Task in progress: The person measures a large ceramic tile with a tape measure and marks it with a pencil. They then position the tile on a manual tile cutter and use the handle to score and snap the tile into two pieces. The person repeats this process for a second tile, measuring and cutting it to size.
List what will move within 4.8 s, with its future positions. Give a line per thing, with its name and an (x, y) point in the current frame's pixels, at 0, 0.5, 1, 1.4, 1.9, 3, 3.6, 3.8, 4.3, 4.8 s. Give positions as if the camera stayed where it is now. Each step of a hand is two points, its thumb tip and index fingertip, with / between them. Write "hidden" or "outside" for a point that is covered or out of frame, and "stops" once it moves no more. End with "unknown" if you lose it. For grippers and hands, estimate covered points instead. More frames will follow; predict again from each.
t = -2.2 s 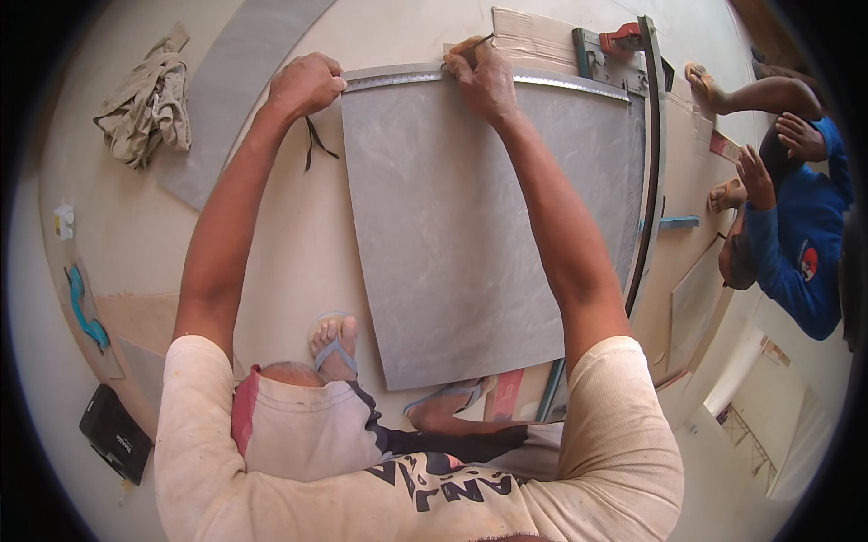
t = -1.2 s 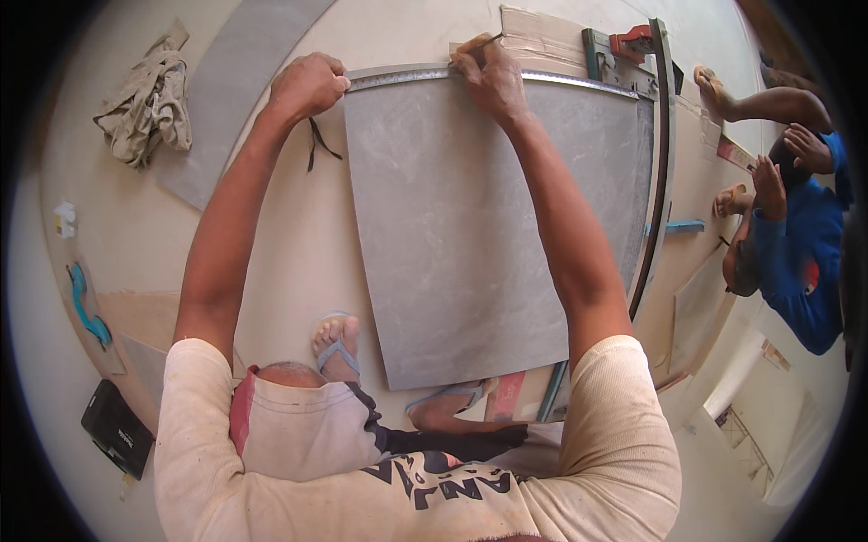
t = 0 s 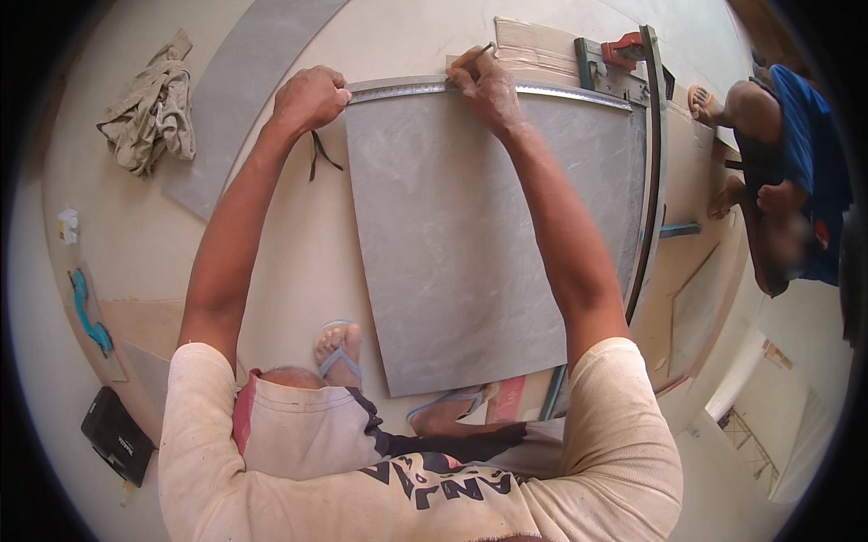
tape measure: (335, 98) (332, 98) (331, 98) (317, 92) (263, 129) (260, 160) stops
pencil: (473, 58) (471, 57) (497, 51) (588, 148) (542, 339) hidden hidden hidden hidden (499, 395)
large gray ceramic tile: (486, 232) (486, 232) (486, 232) (486, 232) (486, 232) (496, 227) (515, 228) (535, 236) (568, 233) (581, 221)
left hand: (344, 96)/(338, 87) (342, 95)/(334, 86) (342, 95)/(333, 90) (332, 84)/(322, 88) (287, 107)/(252, 100) (354, 153)/(350, 160) (393, 151)/(375, 147) (429, 147)/(404, 137) (504, 152)/(477, 139) (520, 159)/(508, 153)
right hand: (453, 71)/(458, 66) (452, 71)/(457, 65) (474, 48)/(475, 48) (554, 146)/(557, 141) (534, 341)/(539, 333) (536, 347)/(534, 343) (559, 348)/(559, 346) (573, 346)/(571, 350) (592, 334)/(593, 334) (610, 323)/(606, 330)

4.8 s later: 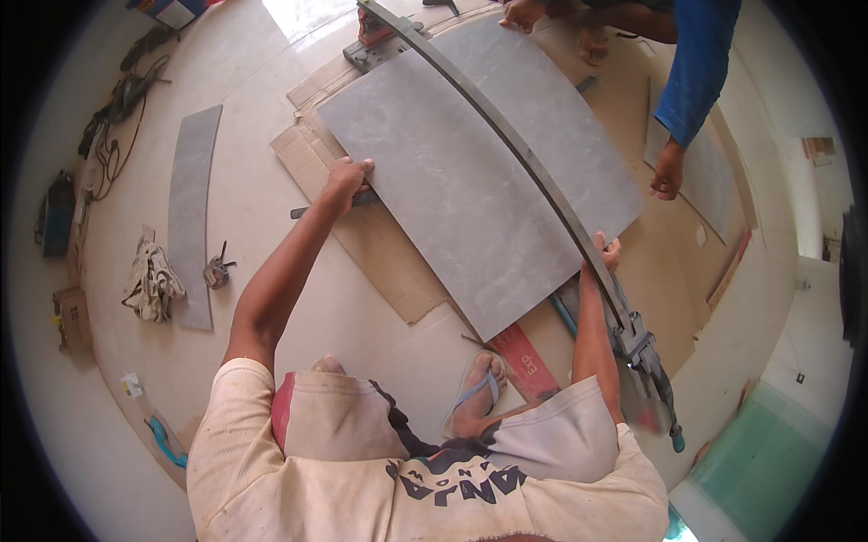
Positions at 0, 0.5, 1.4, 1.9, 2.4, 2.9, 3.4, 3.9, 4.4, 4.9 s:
large gray ceramic tile: (481, 165) (484, 163) (500, 157) (497, 155) (501, 157) (515, 150) stops
left hand: (373, 161)/(368, 164) (376, 160)/(372, 167) (387, 154)/(387, 162) (382, 148)/(384, 156) (387, 145)/(381, 156) (406, 143)/(397, 154) (411, 135)/(402, 140) (414, 135)/(403, 140) (414, 132)/(399, 140) (406, 131)/(397, 140)
right hand: (600, 233)/(607, 243) (604, 228)/(620, 234) (530, 348)/(531, 335) (646, 232)/(646, 230) (613, 208)/(602, 208) (625, 204)/(613, 202) (627, 208)/(615, 206) (628, 209)/(616, 207) (627, 208)/(614, 206) (625, 203)/(612, 202)

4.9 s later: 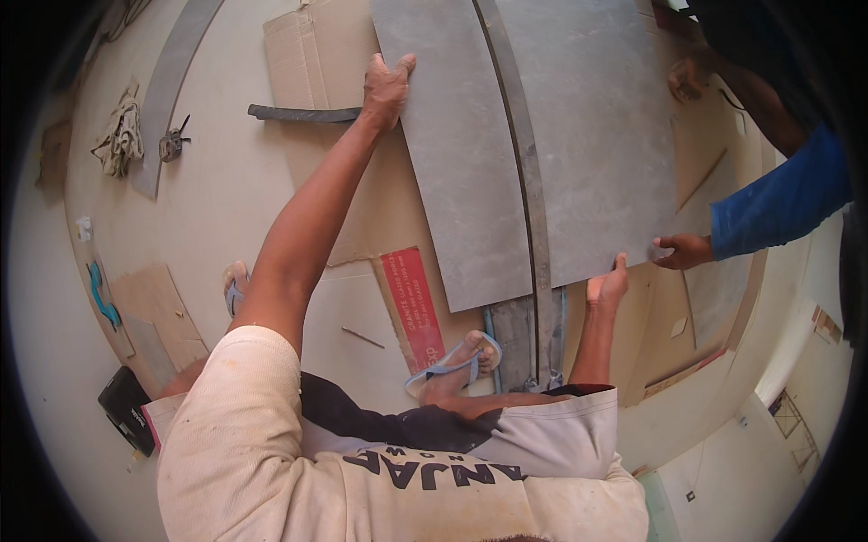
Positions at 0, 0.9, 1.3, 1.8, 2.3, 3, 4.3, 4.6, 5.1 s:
large gray ceramic tile: (536, 133) (541, 166) (542, 163) (539, 167) (539, 167) (540, 128) stops
left hand: (414, 56)/(401, 62) (406, 50)/(379, 36) (404, 49)/(391, 35) (406, 46)/(383, 19) (410, 44)/(398, 34) (411, 46)/(405, 54) (408, 47)/(412, 53) (405, 50)/(410, 57) (405, 46)/(404, 60)

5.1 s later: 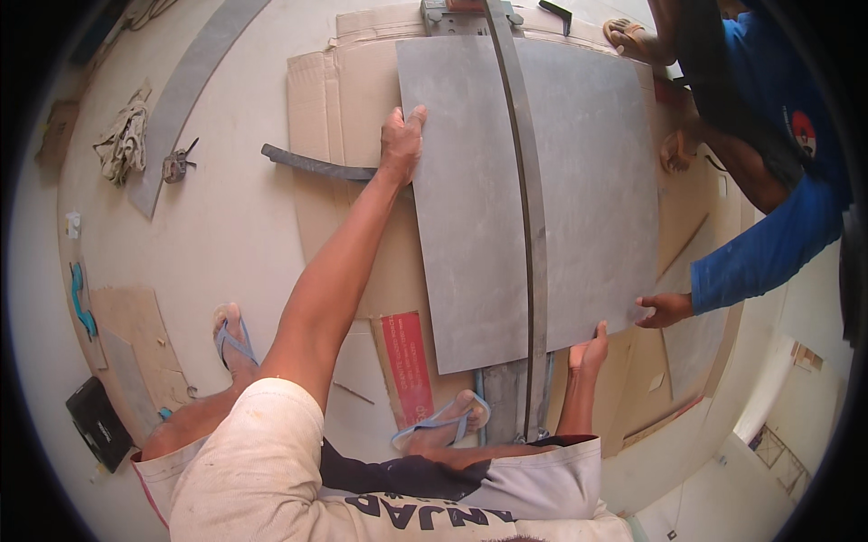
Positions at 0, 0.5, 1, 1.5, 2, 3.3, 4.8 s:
large gray ceramic tile: (533, 196) (536, 258) (537, 279) (536, 260) (551, 359) stops
tile cutter handle with teal grip: hidden hidden hidden hidden hidden (530, 394) (541, 255)
left hand: (422, 109)/(418, 123) (413, 101)/(402, 106) (424, 102)/(405, 91) (417, 97)/(396, 88) (493, 374)/(489, 369) (493, 376)/(486, 359) (483, 201)/(482, 188)
right hand: (603, 320)/(593, 310) (602, 312)/(594, 301) (603, 313)/(596, 300) (598, 335)/(594, 330) (527, 502)/(537, 493) (523, 474)/(534, 460) (530, 403)/(546, 390)

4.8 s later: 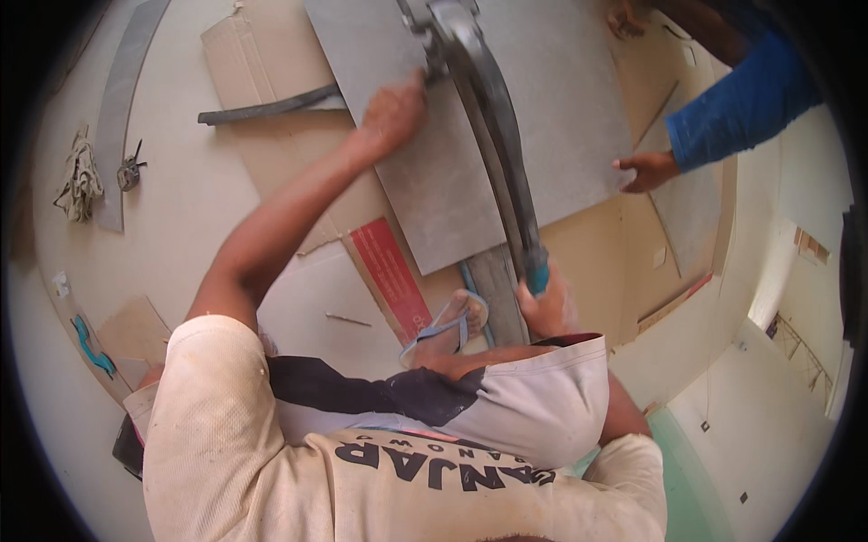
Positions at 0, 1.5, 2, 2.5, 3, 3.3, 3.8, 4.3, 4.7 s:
tile cutter handle with teal grip: (502, 135) outside outside (524, 52) (566, 281) (569, 310) (565, 284) hidden hidden
gray cut tile strip: hidden hidden (410, 108) (412, 102) (411, 99) (415, 95) (314, 75) (116, 153) (83, 305)
left hand: (420, 92)/(416, 81) outside outside (326, 17)/(323, 32) (346, 20)/(348, 39) (326, 24)/(339, 44) (220, 16)/(243, 32) unknown
right hand: (523, 285)/(538, 269) (484, 60)/(508, 72) (484, 51)/(501, 61) (580, 246)/(586, 243) (581, 427)/(588, 415) (571, 430)/(578, 423) (553, 402)/(560, 393) (603, 328)/(609, 314) (562, 164)/(562, 131)

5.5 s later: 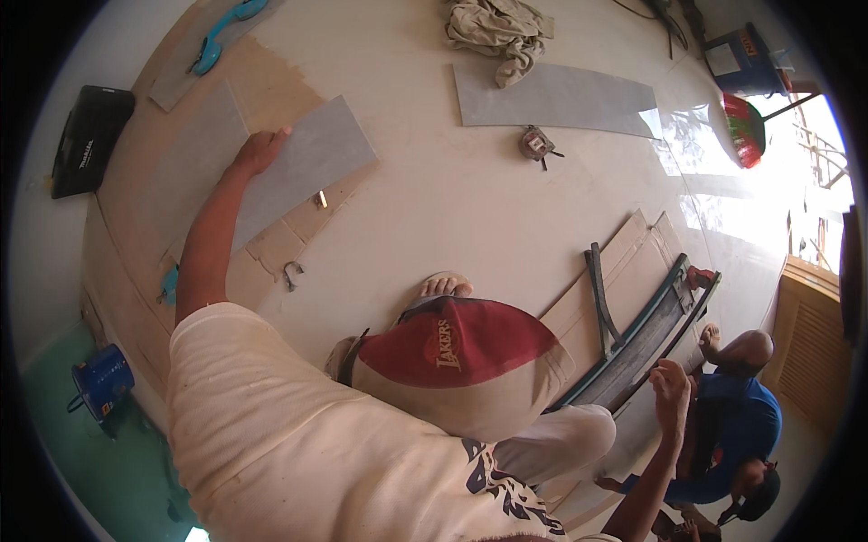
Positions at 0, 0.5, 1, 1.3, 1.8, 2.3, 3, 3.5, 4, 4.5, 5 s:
gray cut tile strip: (278, 179) (275, 189) (262, 158) (263, 156) (262, 158) (270, 150) (236, 160) (215, 164) stops
long gray tile strip: (563, 98) (563, 98) (563, 98) (563, 98) (563, 98) (563, 98) (563, 98) (576, 102) (574, 101) (578, 129) (559, 145)
left hand: (293, 126)/(283, 141) (297, 134)/(284, 147) (293, 99)/(275, 118) (293, 101)/(277, 115) (292, 114)/(272, 114) (308, 118)/(296, 100) (302, 122)/(307, 110) (474, 86)/(447, 77) (480, 80)/(468, 81) (522, 121)/(521, 111) (452, 168)/(467, 169)
right hand: (659, 374)/(662, 365) (642, 364)/(645, 356) (650, 343)/(652, 335) (648, 335)/(649, 328) (634, 336)/(633, 330) (620, 342)/(620, 337) (615, 376)/(616, 370) (597, 376)/(600, 371) (577, 356)/(581, 346) (609, 175)/(591, 186) (589, 159)/(580, 166)

